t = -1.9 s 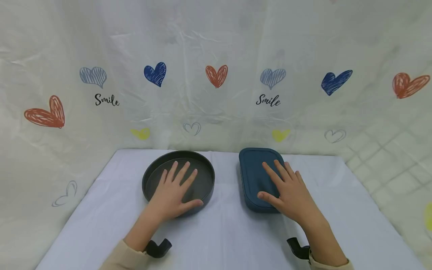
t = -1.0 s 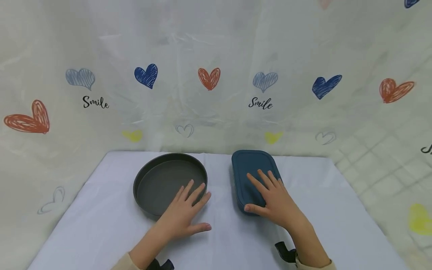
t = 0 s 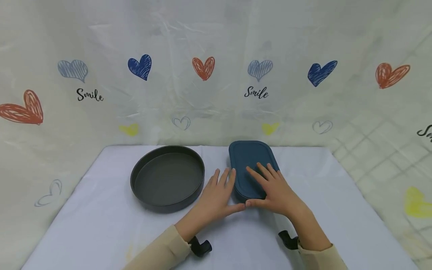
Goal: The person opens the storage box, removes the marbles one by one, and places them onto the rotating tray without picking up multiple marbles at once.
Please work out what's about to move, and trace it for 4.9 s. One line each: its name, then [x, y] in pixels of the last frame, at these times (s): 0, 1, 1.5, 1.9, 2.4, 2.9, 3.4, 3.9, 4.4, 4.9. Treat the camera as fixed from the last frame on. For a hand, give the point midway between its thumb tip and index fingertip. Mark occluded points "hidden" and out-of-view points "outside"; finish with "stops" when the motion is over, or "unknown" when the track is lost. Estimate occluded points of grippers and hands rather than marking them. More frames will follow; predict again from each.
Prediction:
dark blue box lid: [254, 170] [254, 170] [254, 169] [255, 168] [256, 166] [259, 160] [263, 153] [273, 147] [286, 148] [290, 155]

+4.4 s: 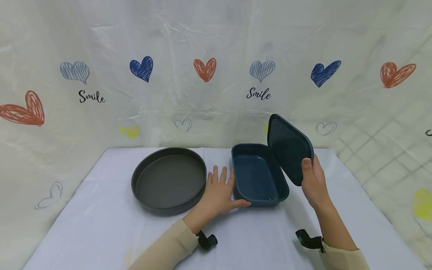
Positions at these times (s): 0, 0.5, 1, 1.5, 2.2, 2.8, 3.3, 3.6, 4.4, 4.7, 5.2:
dark blue box lid: [290, 149] [294, 156] [301, 160] [304, 167] [301, 175] stops
right hand: [311, 153] [319, 153] [335, 153] [342, 159] [323, 169] [272, 164] [251, 180] [245, 184] [248, 194] [250, 196] [250, 197]

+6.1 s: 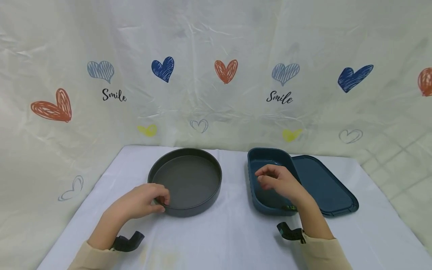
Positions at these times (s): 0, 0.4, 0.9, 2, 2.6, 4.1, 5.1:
blue marble: hidden [242, 172] [209, 174] [175, 189] hidden hidden hidden
right hand: [263, 178] [250, 171] [220, 171] [188, 190] [189, 199] [214, 181] [266, 184]

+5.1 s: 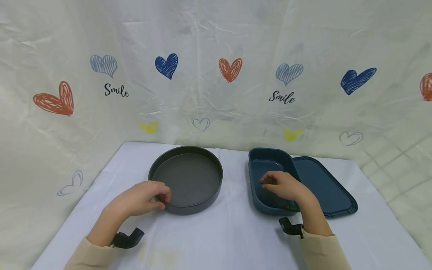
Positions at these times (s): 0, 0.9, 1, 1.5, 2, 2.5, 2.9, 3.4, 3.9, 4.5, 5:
red marble: hidden hidden hidden hidden hidden hidden hidden hidden [259, 175] [213, 179] [186, 185]
left hand: [170, 207] [164, 205] [163, 205] [163, 205] [164, 200] stops
right hand: [268, 186] [277, 205] [276, 205] [274, 208] [272, 207] [270, 203] [268, 197] [267, 192] [265, 176] [226, 179] [200, 185]

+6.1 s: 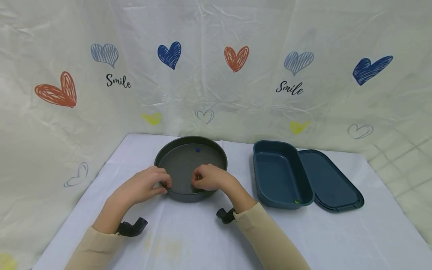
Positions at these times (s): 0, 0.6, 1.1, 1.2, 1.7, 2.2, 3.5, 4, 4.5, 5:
red marble: [193, 185] [194, 187] [194, 187] [208, 149] stops
right hand: [200, 186] [201, 190] [200, 189] [200, 186] [230, 166] [263, 165] [280, 181] [282, 187] [280, 193] [281, 192]

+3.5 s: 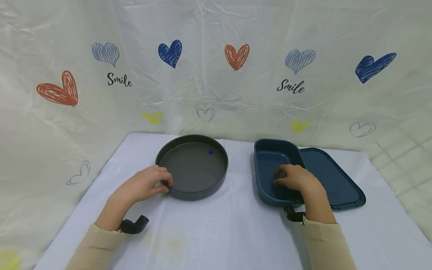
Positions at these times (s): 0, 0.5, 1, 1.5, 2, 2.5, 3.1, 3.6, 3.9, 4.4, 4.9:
green marble: hidden hidden hidden hidden hidden hidden hidden hidden [264, 170] [258, 166] [241, 168]
right hand: [281, 180] [282, 186] [281, 191] [282, 191] [283, 189] [284, 187] [280, 180] [274, 174] [271, 170] [265, 165] [247, 167]

